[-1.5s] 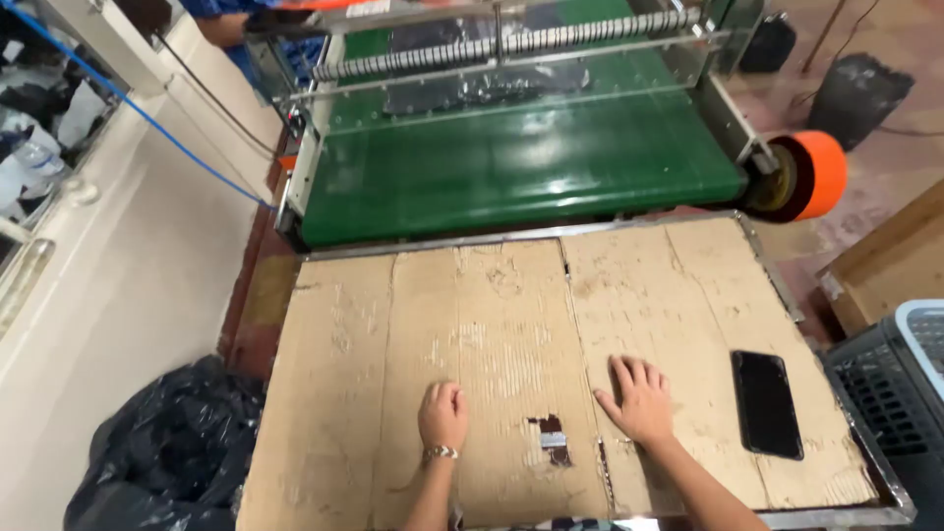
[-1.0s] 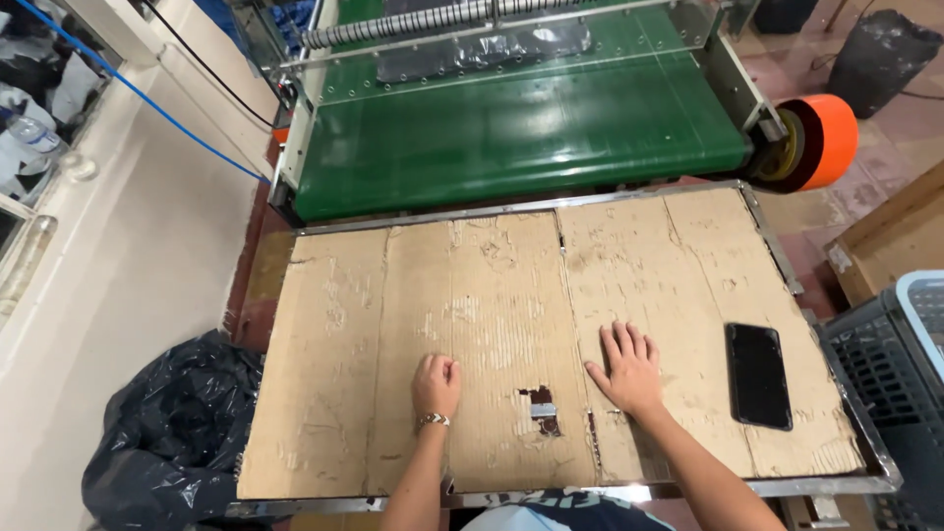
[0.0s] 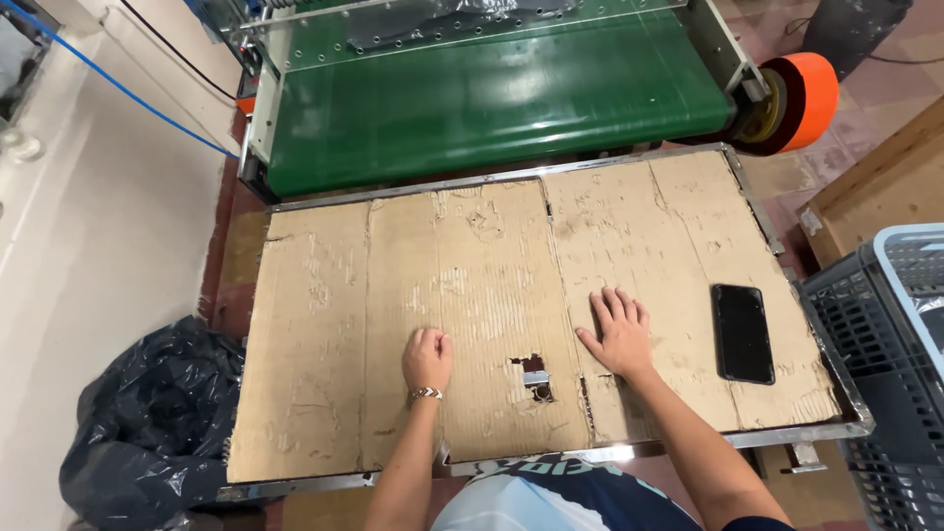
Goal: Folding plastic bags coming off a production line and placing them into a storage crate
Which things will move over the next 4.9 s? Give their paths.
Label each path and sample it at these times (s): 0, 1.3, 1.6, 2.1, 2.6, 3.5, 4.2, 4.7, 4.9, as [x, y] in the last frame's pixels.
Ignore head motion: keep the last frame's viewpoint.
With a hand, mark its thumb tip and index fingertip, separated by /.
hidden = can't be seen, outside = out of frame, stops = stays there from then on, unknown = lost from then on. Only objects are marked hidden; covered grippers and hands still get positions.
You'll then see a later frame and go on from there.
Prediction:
black plastic bag: [460, 18] [460, 18] [460, 18] [485, 67] [505, 149] [467, 201] [478, 225] [470, 177] [465, 166]
left hand: [445, 338]/[441, 340] [478, 234]/[481, 243] [462, 188]/[470, 200] [435, 212]/[442, 207] [337, 452]/[344, 419] [338, 362]/[313, 376] [328, 431]/[311, 419] [478, 312]/[454, 275] [478, 299]/[453, 265]
right hand: [576, 330]/[592, 294] [576, 327]/[590, 290] [577, 328]/[589, 293] [605, 305]/[608, 282] [627, 293]/[639, 256] [656, 302]/[667, 309] [665, 368]/[684, 353] [572, 234]/[563, 203] [610, 189]/[624, 169]

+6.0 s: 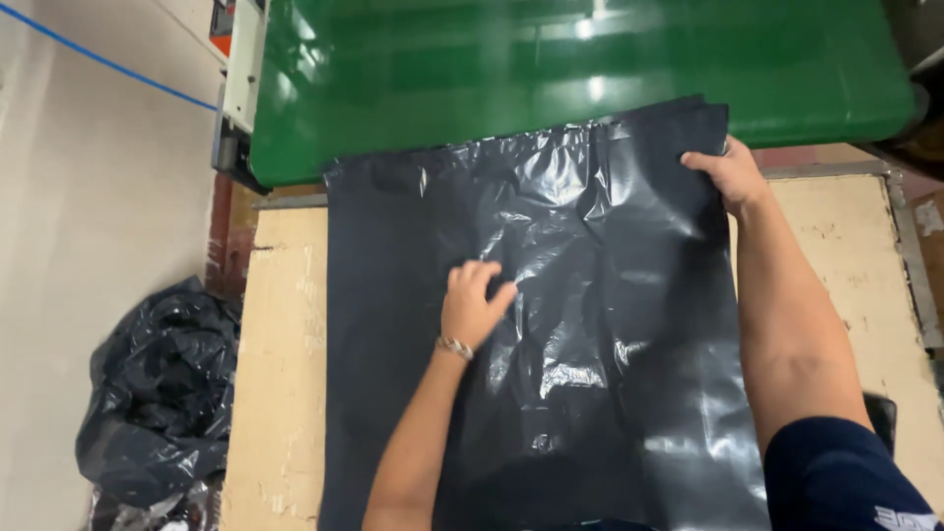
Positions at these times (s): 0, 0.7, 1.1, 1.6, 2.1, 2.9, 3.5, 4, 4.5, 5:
black plastic bag: [538, 332] [537, 390] [536, 397] [558, 400] [549, 434] [547, 418] [546, 413] [548, 406] [571, 460] [630, 406]
left hand: [513, 287]/[499, 271] [310, 272]/[342, 276] [450, 280]/[436, 249] [368, 295]/[364, 285] [303, 428]/[307, 432] [492, 452]/[471, 412] [514, 397]/[486, 347] [416, 476]/[418, 462] [524, 442]/[518, 447] [511, 397]/[511, 396]
right hand: [674, 158]/[688, 141] [719, 316]/[708, 306] [578, 296]/[579, 257] [674, 265]/[667, 250] [746, 416]/[764, 434] [547, 481]/[561, 421] [554, 400]/[588, 344] [477, 493]/[472, 446] outside [595, 506]/[587, 501]

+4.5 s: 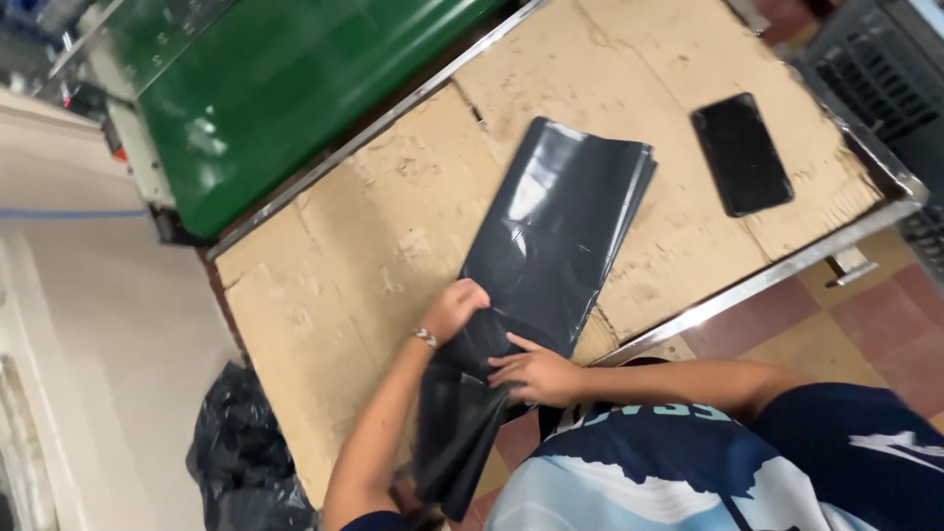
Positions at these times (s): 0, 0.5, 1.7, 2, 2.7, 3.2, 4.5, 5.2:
black plastic bag: [531, 288] [562, 224] [553, 219] [682, 179] outside outside hidden hidden
left hand: [488, 296]/[488, 303] [469, 273]/[471, 274] [508, 191]/[491, 183] [630, 193]/[622, 179] outside outside [509, 289]/[572, 254] [379, 303]/[383, 303]
right hand: [503, 398]/[491, 385] [575, 315]/[568, 314] [567, 279]/[577, 240] [721, 193]/[746, 156] outside outside [560, 256]/[576, 254] [526, 226]/[533, 189]

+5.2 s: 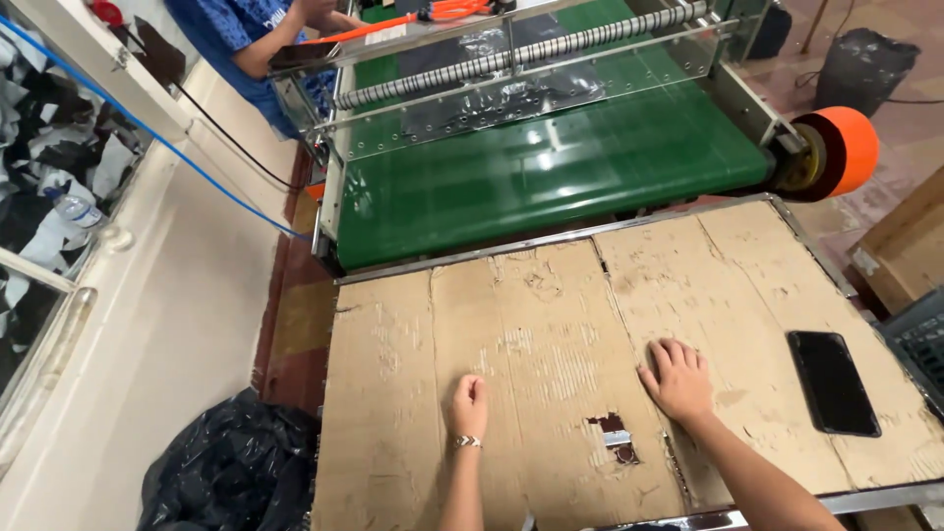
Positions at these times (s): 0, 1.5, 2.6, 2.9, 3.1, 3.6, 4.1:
left hand: [480, 380]/[482, 382] [484, 387]/[486, 389] [483, 386]/[484, 389] [483, 385]/[484, 388] [481, 386]/[484, 388] [490, 357]/[489, 355] [502, 269]/[512, 275]

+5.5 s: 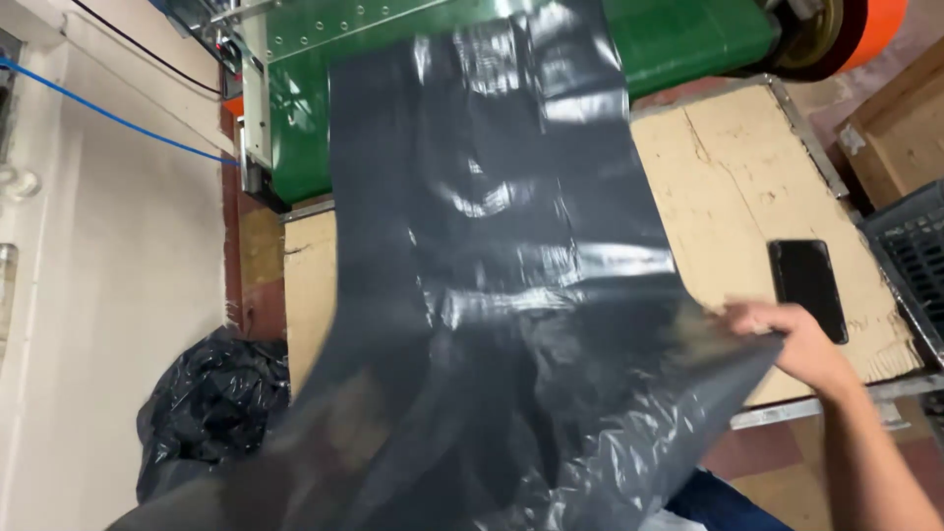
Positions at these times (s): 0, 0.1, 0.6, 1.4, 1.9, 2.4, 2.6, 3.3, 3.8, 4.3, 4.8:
black plastic bag: [494, 295] [493, 298] [516, 230] [512, 269] [520, 260] [513, 264] [509, 261] [534, 290] [540, 301] [530, 291] [539, 282]
left hand: [328, 478]/[305, 446] [316, 350]/[291, 305] [376, 351]/[358, 354] [390, 435]/[372, 440] [482, 363]/[451, 336] [495, 241]/[482, 216] [495, 233]/[482, 210] [331, 251]/[374, 243] [356, 265]/[347, 262] [441, 250]/[417, 223] [349, 250]/[346, 246]
right hand: [727, 338]/[737, 348] [756, 361]/[765, 370] [696, 268]/[703, 278] [732, 349]/[752, 339] [578, 343]/[585, 303] [514, 229]/[514, 195] [587, 136]/[618, 108] [645, 172]/[637, 166] [651, 189]/[643, 181] [553, 209]/[555, 173] [662, 141]/[656, 139]

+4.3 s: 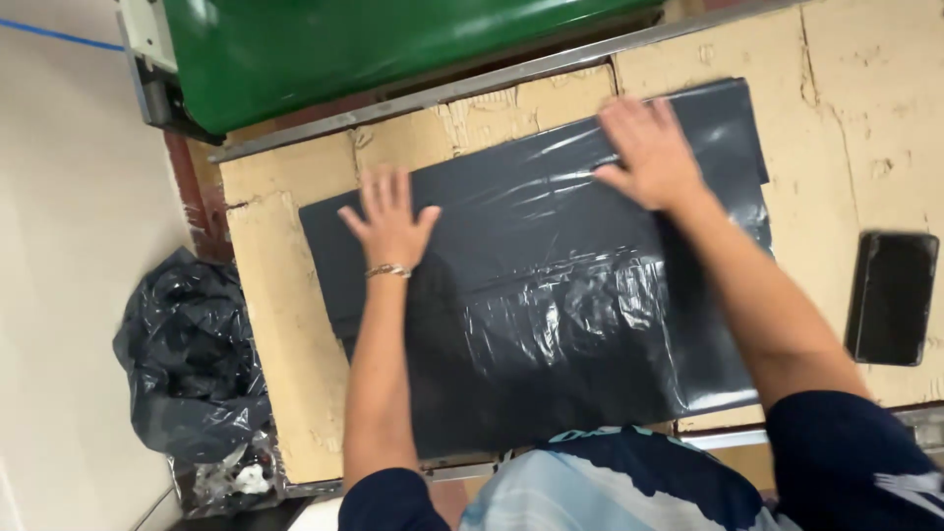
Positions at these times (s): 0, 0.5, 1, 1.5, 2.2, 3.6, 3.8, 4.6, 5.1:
black plastic bag: [546, 273] [564, 281] [556, 333] [564, 338] [568, 326] [647, 303] [641, 301] outside outside
left hand: [434, 211]/[401, 173] [307, 235]/[302, 233] [369, 425]/[378, 420] [517, 400]/[515, 367] [498, 315]/[465, 274] [528, 302]/[526, 301] [534, 295]/[529, 297] outside outside
right hand: [591, 175]/[600, 116] [784, 100]/[775, 95] [758, 370]/[758, 367] [538, 412]/[538, 360] [587, 300]/[622, 241] [630, 397]/[621, 387] [632, 394]/[626, 393] outside outside

